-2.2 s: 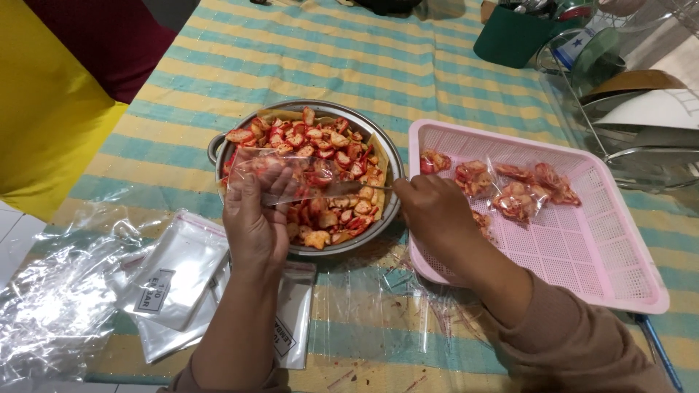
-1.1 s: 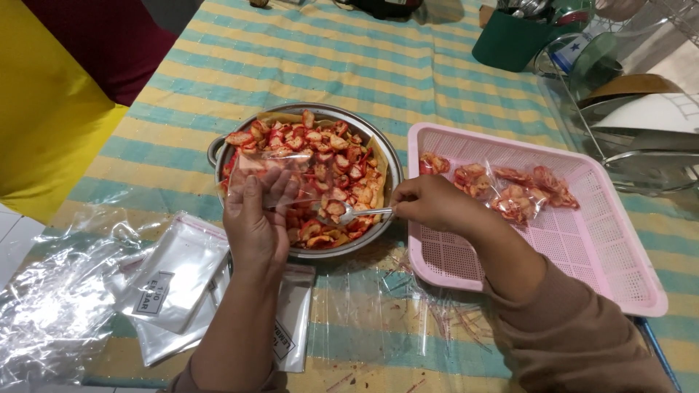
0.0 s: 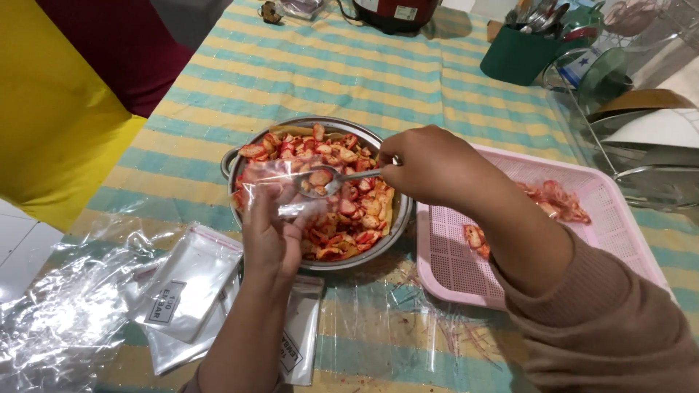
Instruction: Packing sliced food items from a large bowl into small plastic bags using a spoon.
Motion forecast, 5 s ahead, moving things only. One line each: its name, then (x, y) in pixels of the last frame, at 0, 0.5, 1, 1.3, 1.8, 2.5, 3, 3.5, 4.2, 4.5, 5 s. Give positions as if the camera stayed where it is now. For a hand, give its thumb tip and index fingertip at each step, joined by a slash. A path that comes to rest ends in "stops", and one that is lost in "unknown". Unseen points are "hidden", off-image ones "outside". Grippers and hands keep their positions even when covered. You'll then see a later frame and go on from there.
metal spoon: (349, 177) (352, 145) (375, 206) (374, 222) (388, 208) (376, 177) (356, 174) (330, 162) (356, 159) (348, 179) (343, 176)
small clear plastic bag: (284, 191) (274, 185) (274, 185) (276, 185) (278, 187) (280, 191) (289, 189) (300, 184) (296, 182) stops
left hand: (257, 185)/(269, 193) (248, 190)/(265, 179) (247, 190)/(261, 184) (254, 191)/(262, 189) (259, 191)/(263, 190) (261, 189)/(265, 193) (267, 188)/(280, 190) (272, 192)/(288, 180) (268, 192)/(284, 180) (267, 191)/(287, 181) (277, 189)/(294, 181)
right hand: (387, 173)/(388, 184) (411, 168)/(405, 166) (403, 220)/(398, 219) (398, 230)/(396, 230) (421, 215)/(418, 216) (416, 179)/(413, 183) (395, 172)/(393, 179) (380, 170)/(364, 166) (401, 173)/(407, 180) (393, 189)/(395, 199) (390, 189)/(390, 191)

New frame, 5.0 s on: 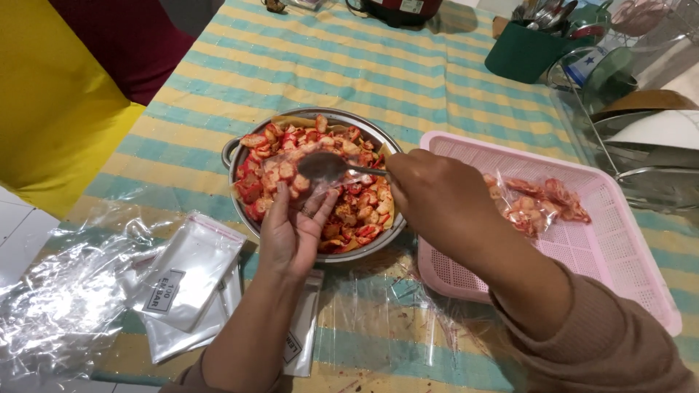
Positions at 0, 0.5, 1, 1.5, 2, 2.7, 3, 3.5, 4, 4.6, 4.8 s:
metal spoon: (349, 168) (403, 185) (374, 215) (394, 209) stops
small clear plastic bag: (297, 175) (297, 172) (312, 176) (351, 190) (384, 221) (379, 230) (380, 232) (378, 238) (380, 245) (388, 233) (388, 233)
left hand: (280, 181)/(297, 173) (270, 181)/(289, 168) (286, 189)/(301, 173) (330, 204)/(337, 176) (384, 246)/(374, 211) (367, 222)/(363, 222) (364, 226)/(360, 226) (351, 223)/(353, 213) (362, 228)/(366, 230) (361, 218)/(354, 214) (376, 237)/(365, 236)
right hand: (396, 183)/(396, 185) (436, 201)/(432, 196) (385, 217)/(391, 220) (377, 192)/(372, 190) (397, 220)/(395, 214) (397, 215)/(396, 207) (396, 218)/(396, 208) (396, 223)/(397, 212) (403, 236)/(397, 232) (417, 216)/(411, 226) (416, 218)/(411, 225)

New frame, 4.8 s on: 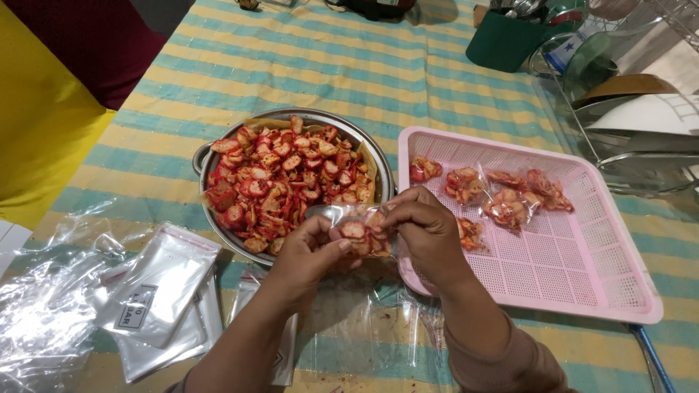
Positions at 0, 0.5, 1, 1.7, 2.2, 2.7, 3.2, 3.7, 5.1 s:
small clear plastic bag: (360, 234) (357, 229) (345, 214) (347, 217) (345, 223) (345, 226) (346, 232) (473, 195) (491, 211)
left hand: (348, 239)/(338, 238) (341, 237)/(329, 236) (324, 227)/(314, 231) (328, 229)/(311, 208) (334, 238)/(315, 196) (349, 250)/(326, 201) (342, 251)/(328, 194) (275, 210)/(245, 160) (312, 269)/(337, 270)
right hand: (389, 217)/(382, 225) (385, 219)/(376, 224) (360, 231)/(373, 228) (373, 224)/(391, 207) (373, 230)/(385, 214) (351, 249)/(363, 207) (368, 246)/(366, 228) (494, 203)/(480, 184) (362, 291)/(357, 291)

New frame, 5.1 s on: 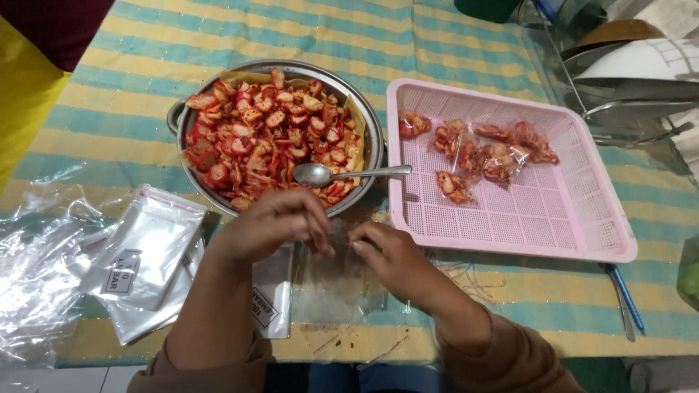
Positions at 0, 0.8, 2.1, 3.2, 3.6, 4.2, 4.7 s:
small clear plastic bag: (347, 271) (369, 262) (373, 232) (366, 225) (341, 204) (313, 185) (333, 189)
left hand: (306, 224)/(331, 226) (349, 294)/(349, 290) (348, 207)/(346, 214) (335, 193)/(375, 223) (320, 185)/(317, 191) (302, 176)/(299, 180) (305, 178)/(305, 186)
right hand: (356, 246)/(351, 246) (380, 235)/(376, 241) (392, 207)/(399, 165) (405, 282)/(402, 269) (383, 225)/(380, 235) (400, 197)/(386, 189) (385, 209)/(401, 167)

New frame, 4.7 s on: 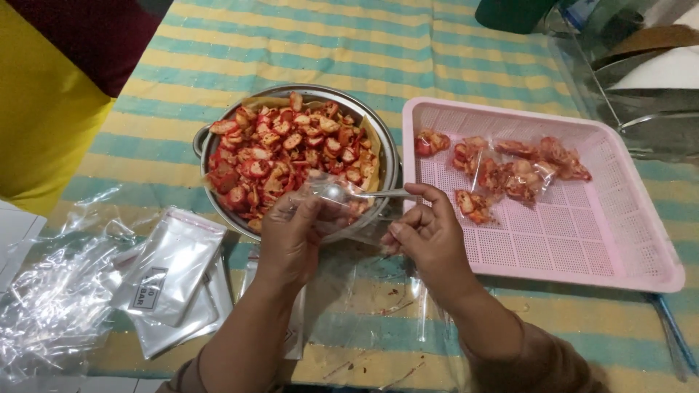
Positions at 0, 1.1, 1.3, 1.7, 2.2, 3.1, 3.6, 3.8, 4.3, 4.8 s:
metal spoon: (369, 194) (369, 194) (369, 194) (369, 194) (369, 194) (359, 196) (342, 190) (342, 190) (349, 189) (394, 168)
small clear plastic bag: (344, 210) (340, 198) (338, 196) (334, 190) (342, 209) (267, 167) (266, 163) stops
left hand: (316, 199)/(316, 207) (320, 197)/(323, 191) (323, 200)/(326, 200) (324, 199)/(321, 204) (324, 197)/(321, 202) (227, 169)/(224, 181) (233, 168)/(230, 178) stops
right hand: (395, 231)/(412, 187) (398, 227)/(411, 188) (396, 228)/(409, 189) (396, 228)/(410, 186) (395, 229)/(409, 188) (385, 207)/(386, 187) (372, 200)/(366, 197) (367, 197)/(363, 195) (384, 199)/(374, 194) (444, 169)/(428, 163)

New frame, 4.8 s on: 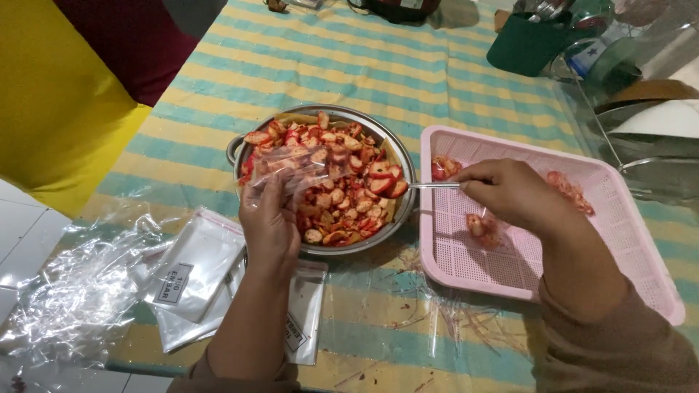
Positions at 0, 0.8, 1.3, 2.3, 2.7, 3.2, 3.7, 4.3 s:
metal spoon: (419, 186) (389, 159) (404, 173) (375, 189) (375, 189) (391, 191) (377, 199) (386, 193)
small clear plastic bag: (297, 171) (297, 173) (297, 174) (323, 182) (319, 179) (306, 175) stops
left hand: (271, 173)/(267, 178) (278, 176)/(278, 184) (274, 175)/(277, 181) (299, 182)/(298, 193) (287, 176)/(293, 191) (273, 176)/(281, 190) stops
right hand: (466, 189)/(450, 184) (434, 154)/(418, 154) (446, 179)/(433, 180) (371, 188)/(372, 197) (380, 181)/(374, 186) (414, 199)/(420, 200) (398, 203)/(397, 205) (420, 195)/(413, 193)

